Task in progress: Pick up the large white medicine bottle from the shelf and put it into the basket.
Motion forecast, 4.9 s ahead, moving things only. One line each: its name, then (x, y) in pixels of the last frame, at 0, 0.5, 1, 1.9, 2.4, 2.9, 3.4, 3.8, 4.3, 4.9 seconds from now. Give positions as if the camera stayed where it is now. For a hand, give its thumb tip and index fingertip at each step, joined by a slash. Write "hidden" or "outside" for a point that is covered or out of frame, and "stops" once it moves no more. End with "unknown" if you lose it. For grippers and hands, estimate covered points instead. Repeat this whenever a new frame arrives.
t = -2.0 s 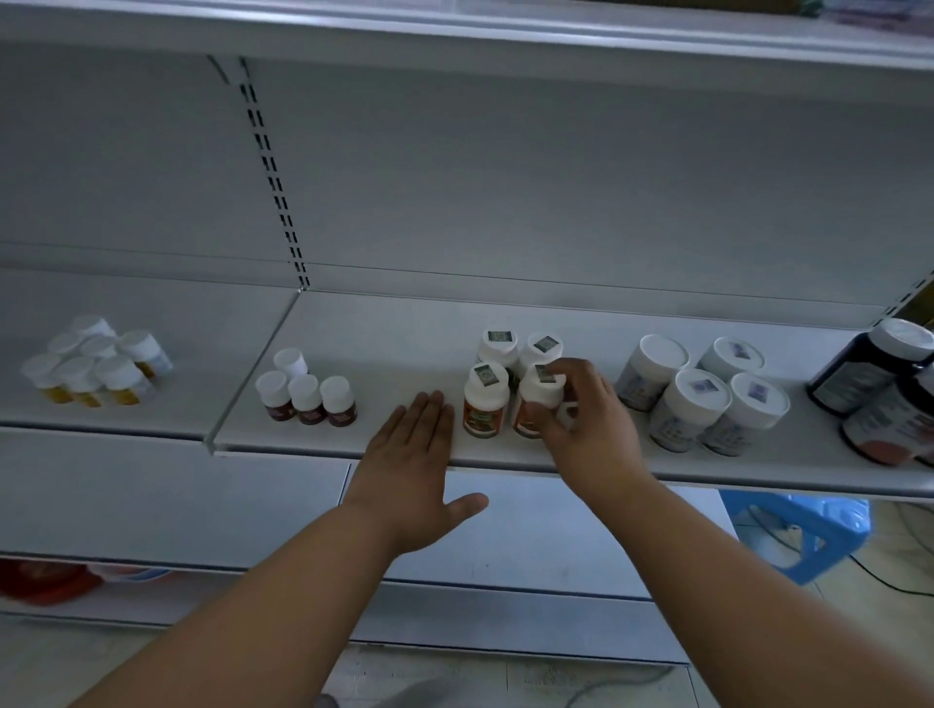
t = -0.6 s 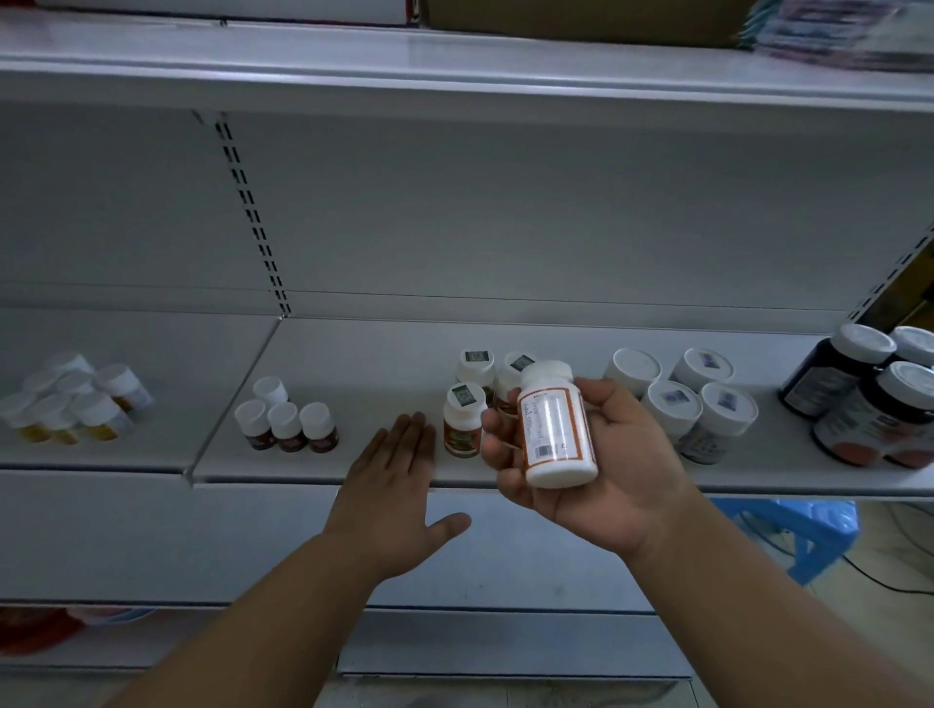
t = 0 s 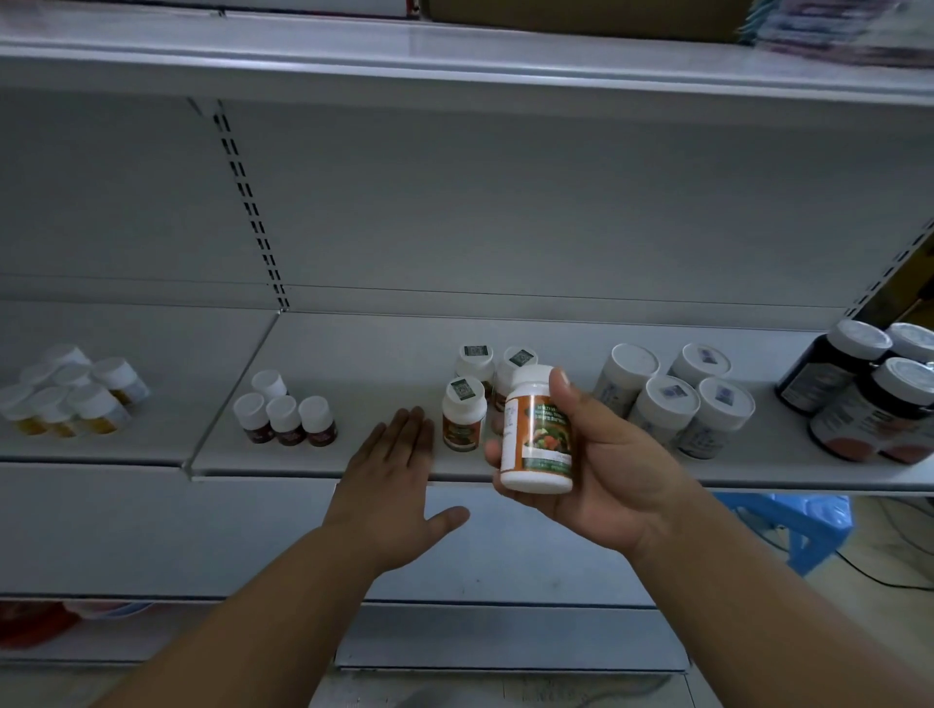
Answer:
white bottle with orange label: (536, 431) (518, 427) (545, 425) (505, 415) stops
white bottle with orange label: (512, 368) (512, 368) (512, 368) (512, 368) (517, 364) (533, 368) (506, 400) (462, 414) (446, 431) (456, 437)
right hand: (550, 384)/(492, 404) (498, 450)/(513, 394) (537, 370)/(500, 396) (506, 407)/(521, 370) (520, 365)/(507, 345) (538, 323)/(494, 333) (530, 357)/(460, 382) (496, 370)/(431, 398) (485, 375)/(432, 404) (481, 419)/(467, 393)

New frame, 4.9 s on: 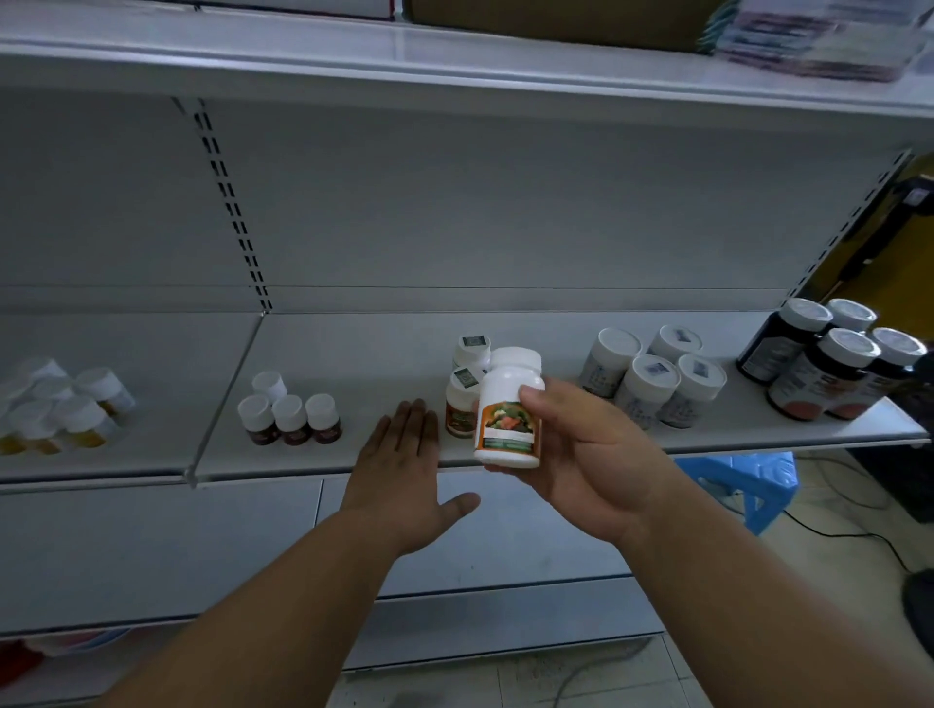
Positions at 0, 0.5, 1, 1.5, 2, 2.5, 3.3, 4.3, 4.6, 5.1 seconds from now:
white bottle with orange label: (509, 409) (520, 414) (542, 392) (529, 320) (504, 355) hidden hidden hidden hidden (513, 358)
white bottle with orange label: (471, 350) (471, 350) (471, 350) (471, 350) (471, 350) (467, 349) (517, 373) (521, 396) (523, 404) (543, 410)
right hand: (509, 398)/(487, 377) (504, 435)/(529, 370) (548, 341)/(490, 373) (530, 307)/(522, 272) (505, 350)/(492, 333) (471, 357)/(458, 326) (523, 320)/(478, 343) (524, 341)/(468, 376) (519, 357)/(474, 389) (541, 346)/(492, 381)

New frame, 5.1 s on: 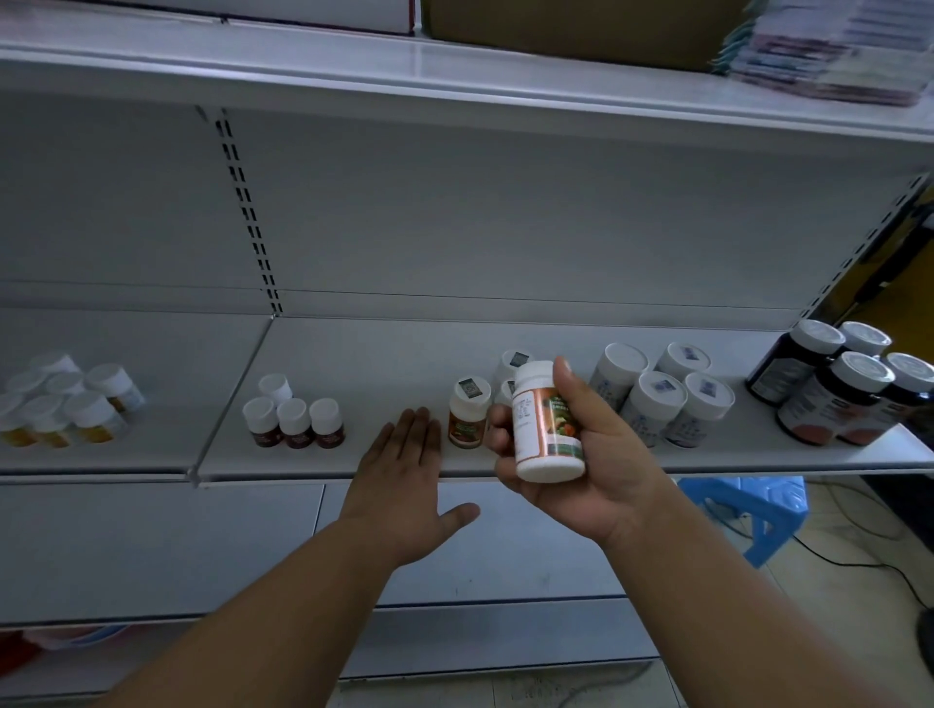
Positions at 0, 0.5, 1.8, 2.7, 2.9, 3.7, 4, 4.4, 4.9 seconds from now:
white bottle with orange label: (546, 423) (520, 377) (517, 449) outside hidden outside outside outside outside
left hand: (480, 498)/(436, 408) (478, 498)/(436, 410) (478, 493)/(436, 408) outside outside outside outside outside outside
right hand: (545, 359)/(496, 392) (521, 324)/(476, 343) (514, 392)/(489, 417) outside unknown

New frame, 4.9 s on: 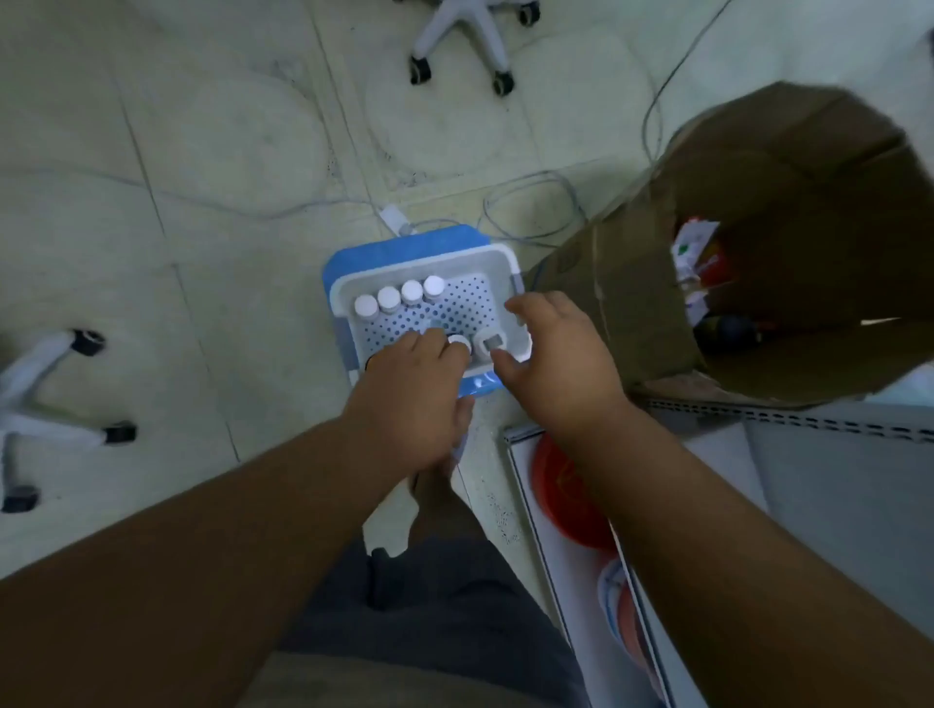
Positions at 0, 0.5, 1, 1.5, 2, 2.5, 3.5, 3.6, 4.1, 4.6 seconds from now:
left hand: (467, 398)/(455, 366) outside unknown

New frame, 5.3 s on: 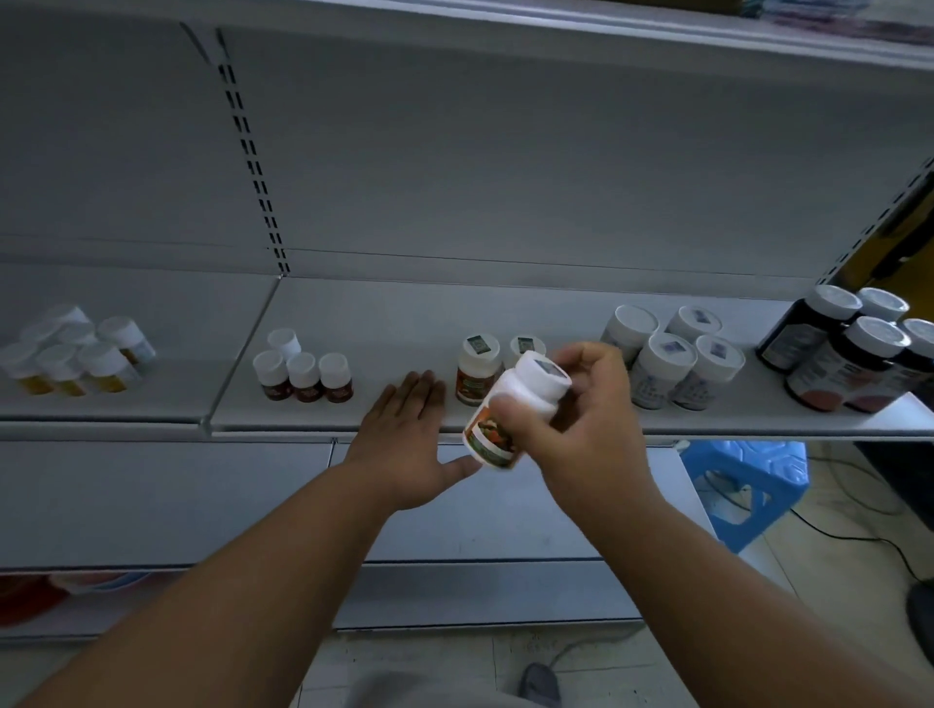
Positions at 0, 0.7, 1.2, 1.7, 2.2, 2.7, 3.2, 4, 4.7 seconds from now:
white bottle with orange label: (515, 410) (48, 583) outside outside outside outside outside hidden hidden
left hand: (478, 450)/(440, 372) (143, 605)/(26, 551) outside outside outside outside outside outside outside
right hand: (491, 396)/(539, 361) (33, 571)/(17, 527) outside outside outside outside outside outside outside

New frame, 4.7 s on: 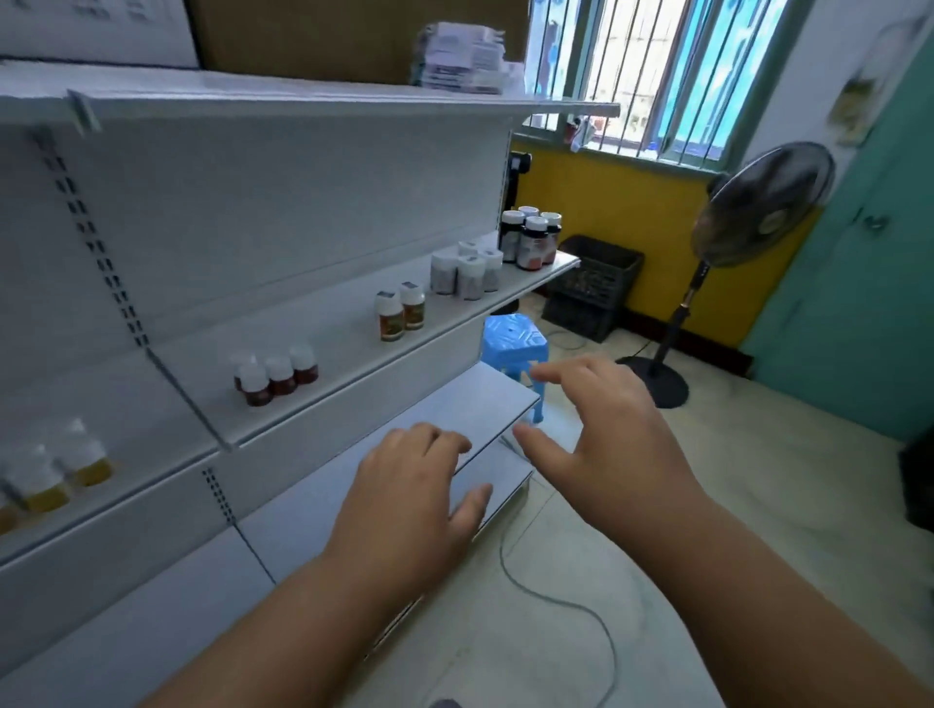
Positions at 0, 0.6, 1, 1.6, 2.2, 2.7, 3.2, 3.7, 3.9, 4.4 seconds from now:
large white medicine bottle: (470, 277) (470, 277) (472, 277) (523, 235) (548, 251) (545, 253) (545, 250) (533, 259) (529, 248) (535, 253)
left hand: (495, 478)/(479, 435) (496, 297)/(463, 271) (496, 311)/(449, 290) (497, 323)/(448, 296) stops
right hand: (518, 429)/(526, 372) (504, 266)/(501, 248) (481, 268)/(472, 255) (540, 194)/(514, 213) (558, 199)/(517, 241) (557, 212)/(524, 240) (562, 216)/(525, 240) (546, 227)/(524, 237) (541, 250)/(533, 222) (540, 226)/(533, 240)

